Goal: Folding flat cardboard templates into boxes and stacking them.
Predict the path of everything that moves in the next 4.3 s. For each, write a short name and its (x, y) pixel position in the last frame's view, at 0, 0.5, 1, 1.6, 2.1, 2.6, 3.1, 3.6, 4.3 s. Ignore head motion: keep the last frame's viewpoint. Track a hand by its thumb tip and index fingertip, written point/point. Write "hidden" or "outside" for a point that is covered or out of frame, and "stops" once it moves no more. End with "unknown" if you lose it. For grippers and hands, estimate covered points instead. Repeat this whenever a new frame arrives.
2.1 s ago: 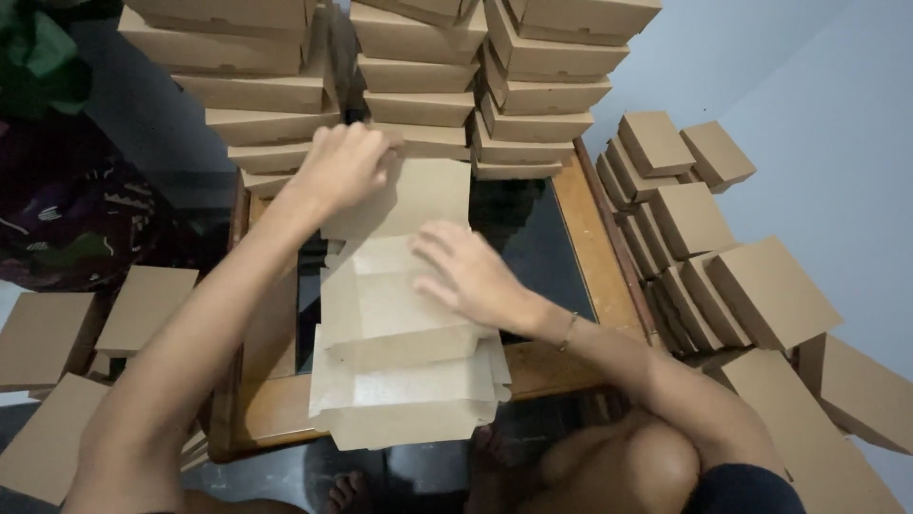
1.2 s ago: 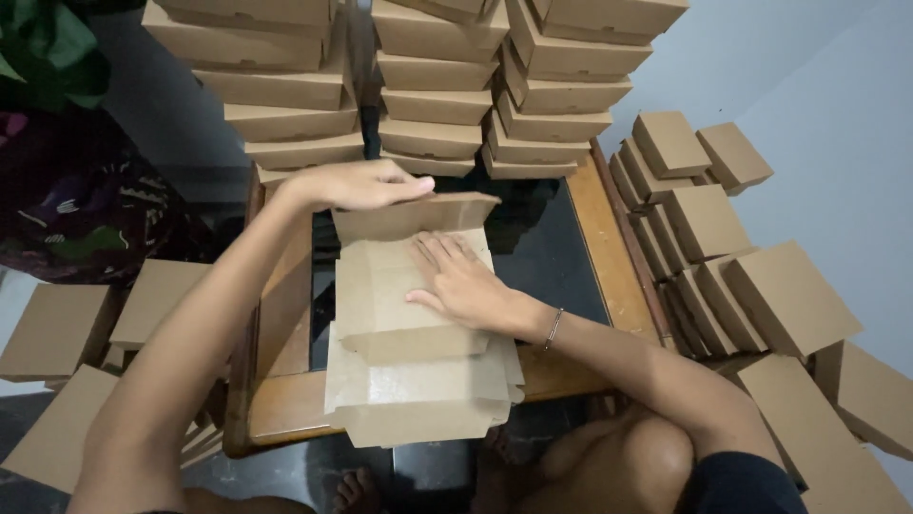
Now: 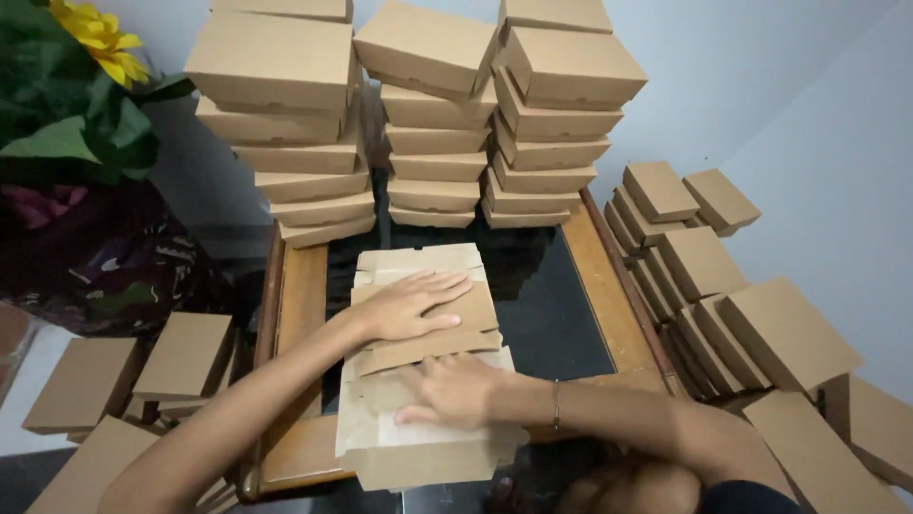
flat brown cardboard box template: (425, 320) (422, 340) (420, 344) (404, 341) (396, 339) (399, 339) (411, 335) (408, 343) (407, 329)
left hand: (454, 321)/(468, 285) (443, 352)/(470, 297) (432, 354)/(450, 309) (428, 351)/(434, 314) (428, 390)/(427, 327) (432, 390)/(435, 335) (440, 387)/(438, 348) (438, 396)/(440, 348) (398, 357)/(387, 294)
right hand: (398, 412)/(405, 373) (401, 351)/(389, 314) (417, 351)/(409, 298) (422, 348)/(418, 289) (431, 326)/(425, 283) (410, 324)/(401, 288) (382, 330)/(369, 287) (397, 327)/(384, 295) (430, 313)/(421, 283)

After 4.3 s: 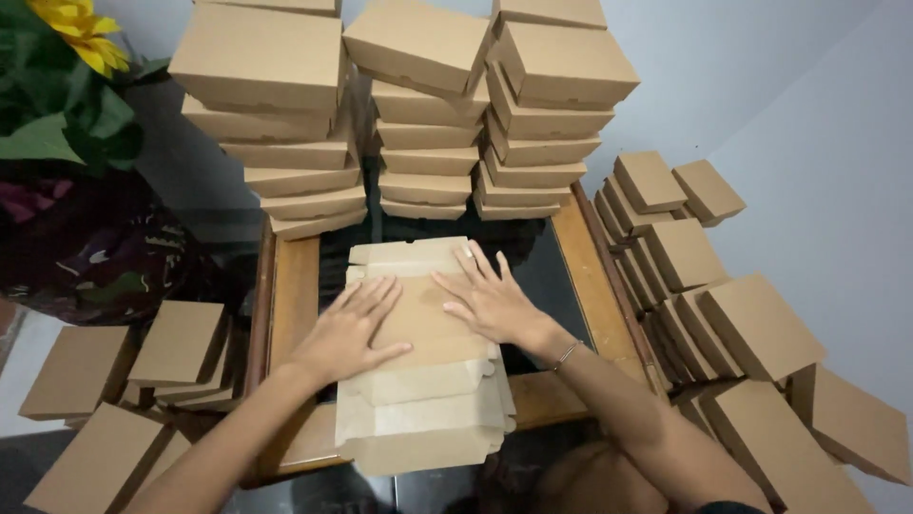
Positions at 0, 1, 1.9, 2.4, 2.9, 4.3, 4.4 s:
flat brown cardboard box template: (421, 323) (428, 285) (429, 273) (418, 270) (423, 273) (439, 301) (440, 301)
left hand: (411, 350)/(402, 286) (382, 337)/(389, 259) (383, 229)/(384, 247) (371, 219)/(379, 225) (392, 232)/(395, 244) (467, 271)/(484, 261) (468, 281)/(486, 262)
right hand: (444, 308)/(435, 277) (499, 290)/(476, 254) (474, 278)/(503, 288) (408, 324)/(403, 268) (386, 331)/(385, 281) (431, 354)/(443, 353) (403, 364)/(404, 355)

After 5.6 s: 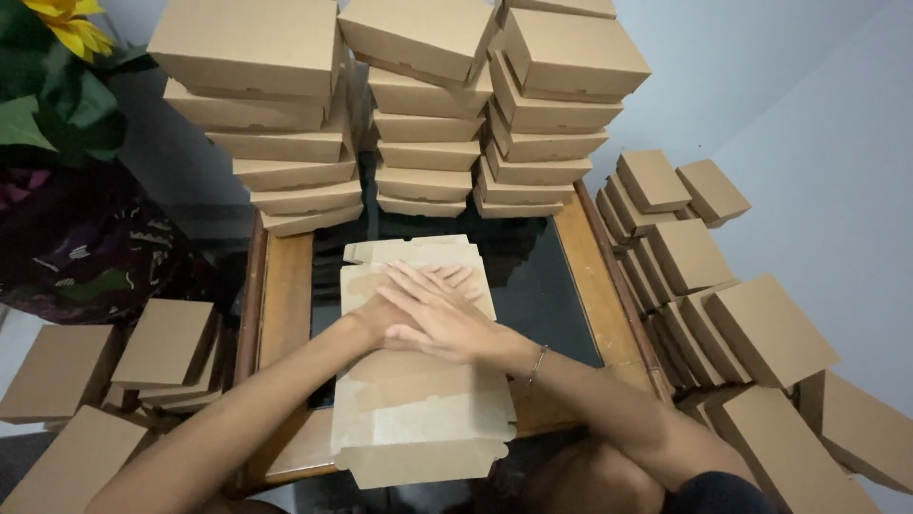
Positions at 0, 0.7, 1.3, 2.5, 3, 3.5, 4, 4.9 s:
flat brown cardboard box template: (421, 326) (425, 342) (417, 344) (427, 344) (432, 343) (429, 341) (426, 342) (430, 328)
left hand: (446, 343)/(464, 295) (452, 364)/(461, 327) (449, 365)/(459, 330) (458, 380)/(479, 343) (466, 381)/(481, 348) (466, 379)/(472, 352) (458, 376)/(464, 341) (422, 342)/(418, 270)
right hand: (390, 333)/(381, 289) (415, 313)/(402, 286) (446, 310)/(435, 282) (438, 313)/(431, 282) (405, 314)/(398, 287) (382, 321)/(378, 285) (404, 312)/(393, 285) (483, 288)/(472, 272)

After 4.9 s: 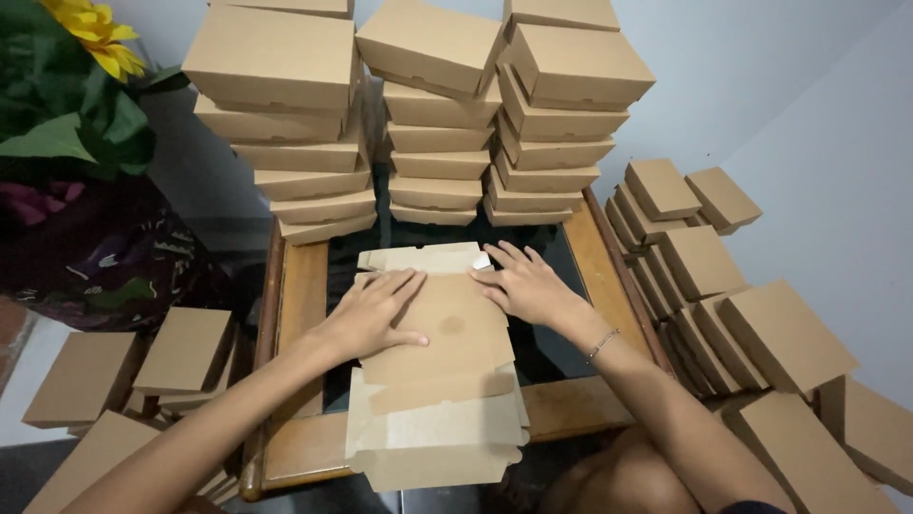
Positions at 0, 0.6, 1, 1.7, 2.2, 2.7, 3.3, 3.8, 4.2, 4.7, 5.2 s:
flat brown cardboard box template: (434, 331) (421, 324) (445, 272) (448, 365) (436, 356) (434, 364) (431, 370) (430, 369) (425, 370) (422, 369) (416, 371)
left hand: (426, 345)/(421, 274) (399, 280)/(401, 280) (384, 239)/(387, 241) (351, 208)/(428, 241) (409, 270)/(406, 244) (388, 282)/(400, 277) (374, 279)/(404, 274) (384, 290)/(393, 292) (388, 288)/(392, 290) (384, 296)/(387, 288) (413, 325)/(407, 287)
right hand: (485, 291)/(475, 276) (480, 240)/(472, 236) (477, 245)/(471, 232) (461, 284)/(471, 279) (464, 278)/(468, 252) (464, 275)/(455, 258) (472, 271)/(451, 267) (469, 279)/(459, 288) (472, 279)/(477, 285) (477, 294)/(469, 295) (456, 288)/(462, 292)

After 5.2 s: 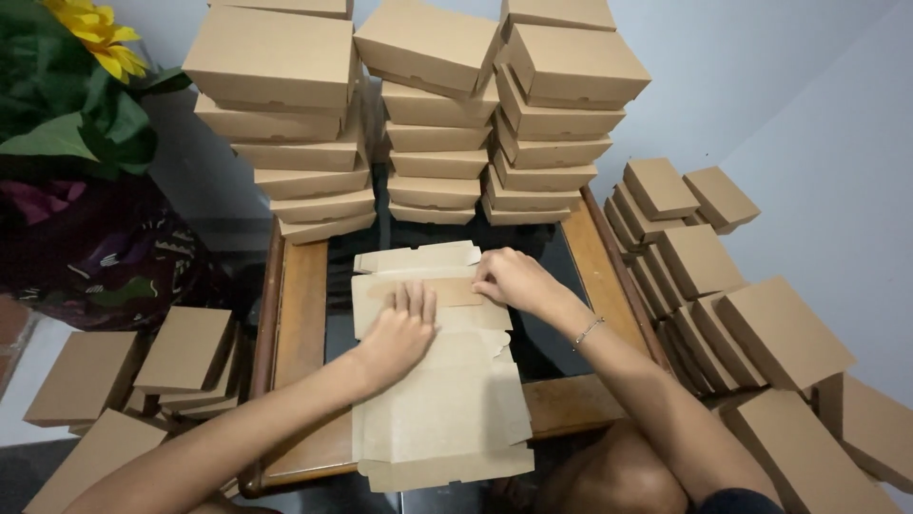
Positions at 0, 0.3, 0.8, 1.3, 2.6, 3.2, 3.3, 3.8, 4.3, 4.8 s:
flat brown cardboard box template: (439, 368) (442, 370) (443, 375) (426, 377) (419, 367) (415, 369) (411, 369) (405, 370) (415, 374) (425, 374)
left hand: (436, 323)/(431, 286) (475, 369)/(471, 310) (480, 386)/(484, 323) (468, 383)/(464, 324) (465, 375)/(461, 315) (458, 377)/(452, 316) (457, 376)/(449, 316) (451, 376)/(442, 317) (459, 381)/(456, 320) (467, 382)/(462, 333)
right hand: (479, 288)/(484, 291) (471, 289)/(484, 283) (453, 281)/(471, 272) (405, 299)/(428, 279) (406, 292)/(444, 282) (429, 287)/(461, 277) (430, 285)/(463, 276) (420, 286)/(450, 274) (384, 298)/(412, 281) (365, 303)/(399, 289)

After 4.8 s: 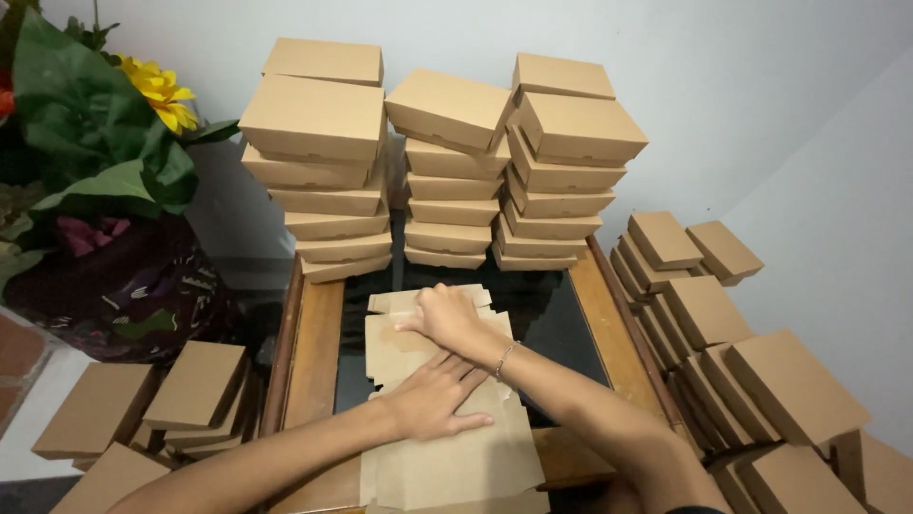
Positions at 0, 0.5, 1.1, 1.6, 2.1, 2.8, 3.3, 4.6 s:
flat brown cardboard box template: (448, 405) (449, 402) (457, 389) (460, 372) (516, 325) (523, 353) stops
left hand: (488, 418)/(489, 370) (474, 395)/(478, 347) (452, 333)/(454, 307) (425, 280)/(429, 277) (424, 304)/(424, 289) (437, 413)/(428, 385) (443, 384)/(431, 393) (438, 388)/(446, 321)
right hand: (400, 329)/(433, 320) (462, 325)/(496, 314) (510, 340)/(532, 341) (517, 336)/(523, 334) (568, 267)/(578, 245) (469, 390)/(465, 353) (467, 392)/(461, 351) (440, 388)/(462, 356)

